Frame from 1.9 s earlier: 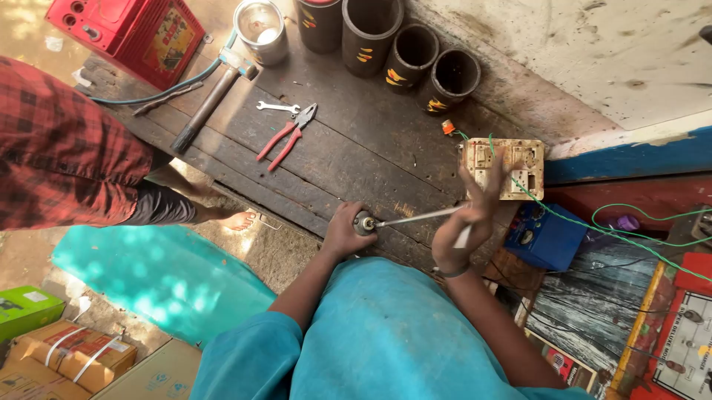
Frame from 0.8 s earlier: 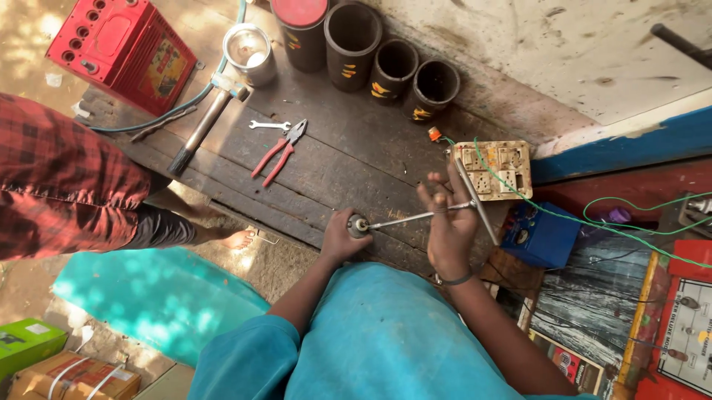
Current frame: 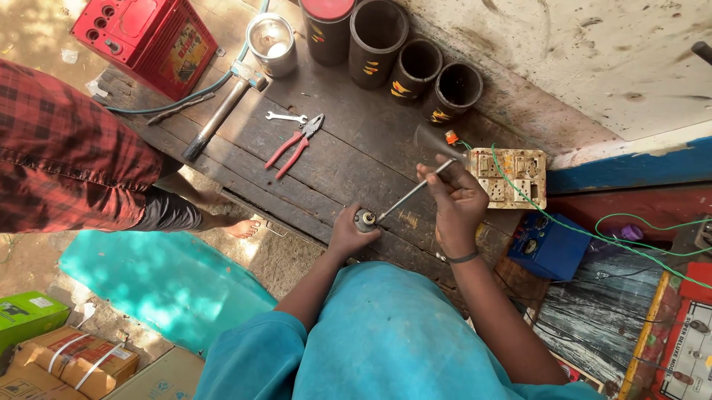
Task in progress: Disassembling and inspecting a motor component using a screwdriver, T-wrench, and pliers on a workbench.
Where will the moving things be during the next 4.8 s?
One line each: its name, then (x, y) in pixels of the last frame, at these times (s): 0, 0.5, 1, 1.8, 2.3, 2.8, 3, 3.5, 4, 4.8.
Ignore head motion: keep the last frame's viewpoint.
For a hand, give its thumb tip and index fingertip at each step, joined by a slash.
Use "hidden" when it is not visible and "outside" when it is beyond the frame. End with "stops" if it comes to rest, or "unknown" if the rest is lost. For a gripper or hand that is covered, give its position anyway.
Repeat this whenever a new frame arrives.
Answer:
dark cylindrical starter motor: (365, 221) (366, 222) (365, 219) (366, 222) (367, 223) (367, 223) (367, 223) (367, 224) (369, 221) (371, 255)
steel T-handle socket wrench: (418, 188) (417, 187) (417, 183) (420, 178) (420, 180) (420, 179) (419, 180) (417, 177) (441, 177) (401, 207)
left hand: (378, 233)/(365, 214) (379, 234)/(368, 214) (378, 231)/(359, 204) (378, 234)/(368, 216) (380, 236)/(370, 217) (380, 235)/(369, 217) (379, 234)/(369, 219) (381, 235)/(370, 217) (382, 234)/(370, 213) (352, 225)/(378, 230)
right hand: (430, 175)/(438, 158) (428, 176)/(438, 154) (423, 171)/(438, 149) (429, 169)/(435, 145) (432, 169)/(435, 150) (436, 168)/(439, 146) (427, 172)/(436, 154) (423, 168)/(435, 148) (465, 162)/(470, 143) (399, 199)/(395, 207)

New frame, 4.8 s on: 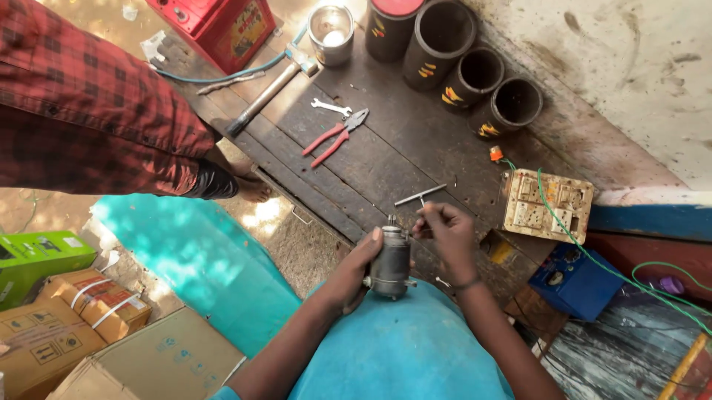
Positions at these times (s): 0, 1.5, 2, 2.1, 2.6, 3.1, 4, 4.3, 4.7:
dark cylindrical starter motor: (390, 262) (396, 297) (398, 298) (397, 297) (401, 301) (400, 298) (404, 300) (407, 311) (424, 326)
steel T-handle socket wrench: (429, 219) (445, 246) stops
left hand: (376, 230)/(401, 238) (379, 256)/(428, 275) (380, 258)/(426, 272) (380, 262)/(424, 273) (392, 250)/(436, 281) (398, 249)/(439, 295) (400, 242)/(443, 283) (388, 253)/(446, 308) (396, 276)/(459, 310)
right hand: (427, 207)/(421, 214) (427, 263)/(422, 242) (419, 274)/(420, 265) (419, 272)/(422, 267) (412, 272)/(419, 258) (419, 267)/(418, 264) (438, 291)/(426, 285) (429, 280)/(421, 273) (440, 298)/(434, 289)

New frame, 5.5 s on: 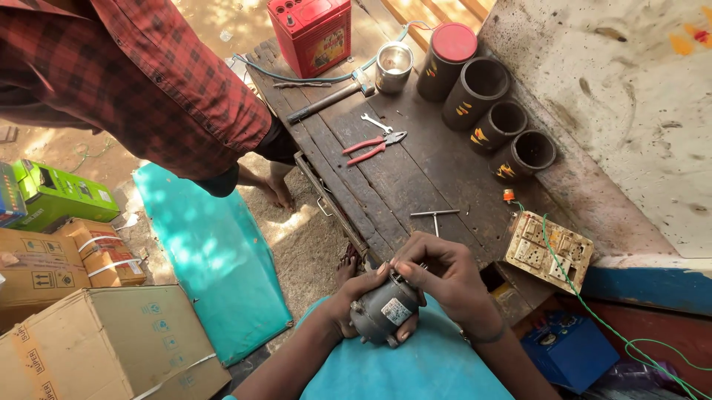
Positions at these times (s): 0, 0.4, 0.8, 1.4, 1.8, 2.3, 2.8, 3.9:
dark cylindrical starter motor: (387, 307) (382, 296) (390, 280) (389, 277) (391, 279) (392, 281) (383, 272) (377, 268)
steel T-handle socket wrench: (437, 232) (437, 232) (437, 232) (437, 232) (437, 232) (437, 232) (437, 232) (429, 244)
long thin motor bolt: hidden hidden hidden hidden hidden (392, 236) hidden (368, 192)
left hand: (382, 261)/(419, 303) (366, 248)/(408, 280) (371, 239)/(407, 252) (353, 224)/(409, 252) (355, 226)/(412, 262) (367, 231)/(419, 256) (375, 248)/(396, 252) (362, 229)/(409, 252)
right hand: (404, 270)/(401, 272) (394, 258)/(394, 256) (386, 239)/(391, 248) (385, 244)/(376, 241) (390, 248)/(376, 236) (406, 217)/(401, 215) (426, 212)/(428, 214) (425, 243)/(436, 239)

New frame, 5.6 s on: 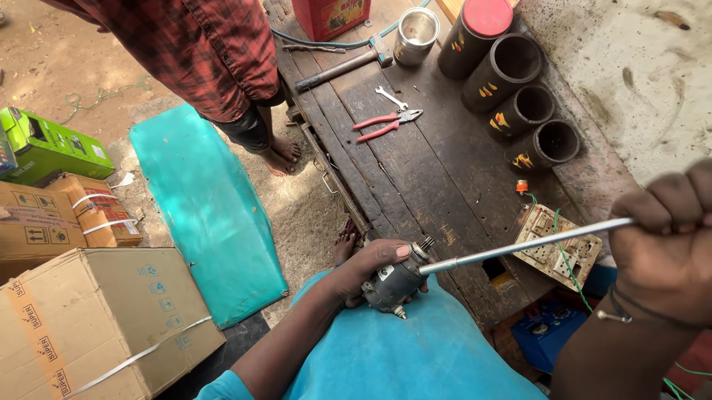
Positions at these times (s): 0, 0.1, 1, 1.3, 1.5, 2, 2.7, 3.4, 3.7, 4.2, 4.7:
dark cylindrical starter motor: (396, 281) (397, 285) (397, 288) (398, 292) (399, 303) (396, 300) (395, 291) (403, 265) (392, 248) (372, 240) (360, 235)
steel T-handle socket wrench: hidden (544, 232) (548, 221) (552, 219) (542, 216) (537, 215) (525, 224) (556, 198) (509, 135) (471, 89) (438, 81)
left hand: (403, 247)/(425, 268) (405, 252)/(425, 272) (410, 254)/(425, 274) (414, 258)/(427, 282) (428, 272)/(431, 290) (423, 271)/(428, 296) (415, 252)/(427, 288) (424, 225)/(431, 262) (408, 208)/(416, 242) (389, 204)/(394, 233) (377, 204)/(381, 230)

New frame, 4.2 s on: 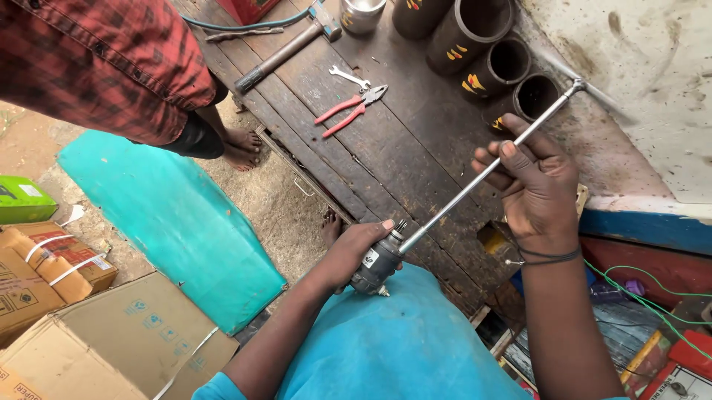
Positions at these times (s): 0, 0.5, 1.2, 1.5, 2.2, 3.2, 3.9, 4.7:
dark cylindrical starter motor: (377, 264) (363, 260) (356, 274) (356, 277) (356, 285) (361, 284) (355, 282) (355, 282)
steel T-handle socket wrench: (493, 166) (473, 171) (455, 184) (451, 191) (445, 191) (451, 191) (440, 194) (445, 198)
left hand: (386, 223)/(398, 249) (373, 223)/(382, 246) (364, 234)/(374, 260) (364, 239)/(372, 262) (366, 249)/(371, 269) (369, 247)/(374, 259) (364, 246)/(369, 266) (364, 246)/(371, 265)
right hand: (506, 147)/(505, 123) (488, 148)/(490, 130) (477, 159)/(479, 132) (485, 160)/(469, 142) (467, 164)/(463, 148) (483, 158)/(467, 147) (463, 168)/(460, 151) (476, 170)/(471, 148)

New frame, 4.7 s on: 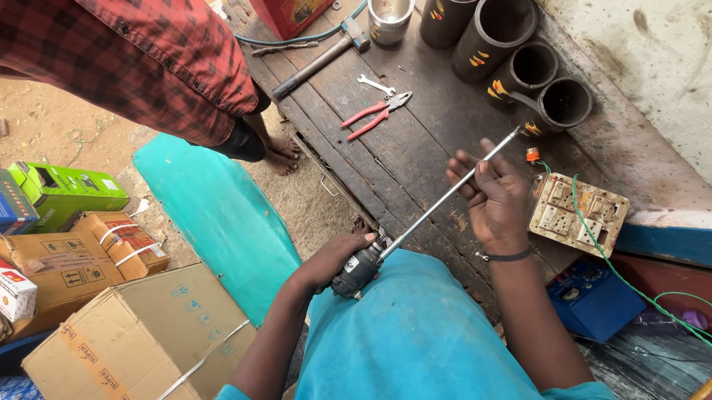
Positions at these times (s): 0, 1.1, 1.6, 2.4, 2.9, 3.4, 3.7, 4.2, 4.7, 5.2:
dark cylindrical starter motor: (359, 270) (359, 270) (361, 271) (358, 269) (361, 267) (361, 268) (362, 269) (359, 265) (372, 252) (374, 261)
steel T-handle socket wrench: (452, 191) (453, 191) (455, 192) (454, 190) (456, 188) (450, 188) (443, 187) (458, 207) (456, 191) (456, 191)
left hand: (370, 235)/(378, 255) (371, 236)/(378, 256) (374, 238)/(379, 256) (372, 235)/(377, 257) (375, 235)/(380, 258) (379, 238)/(384, 255) (382, 242)/(385, 255) (367, 232)/(379, 249) (374, 217)/(387, 236) (373, 224)/(387, 246)
right hand: (482, 162)/(480, 143) (473, 164)/(476, 152) (485, 162)/(475, 151) (479, 162)/(478, 147) (476, 164)/(476, 149) (472, 164)/(471, 151) (477, 158)/(468, 147) (459, 188)/(470, 179) (388, 226)/(397, 232) (406, 214)/(397, 209)

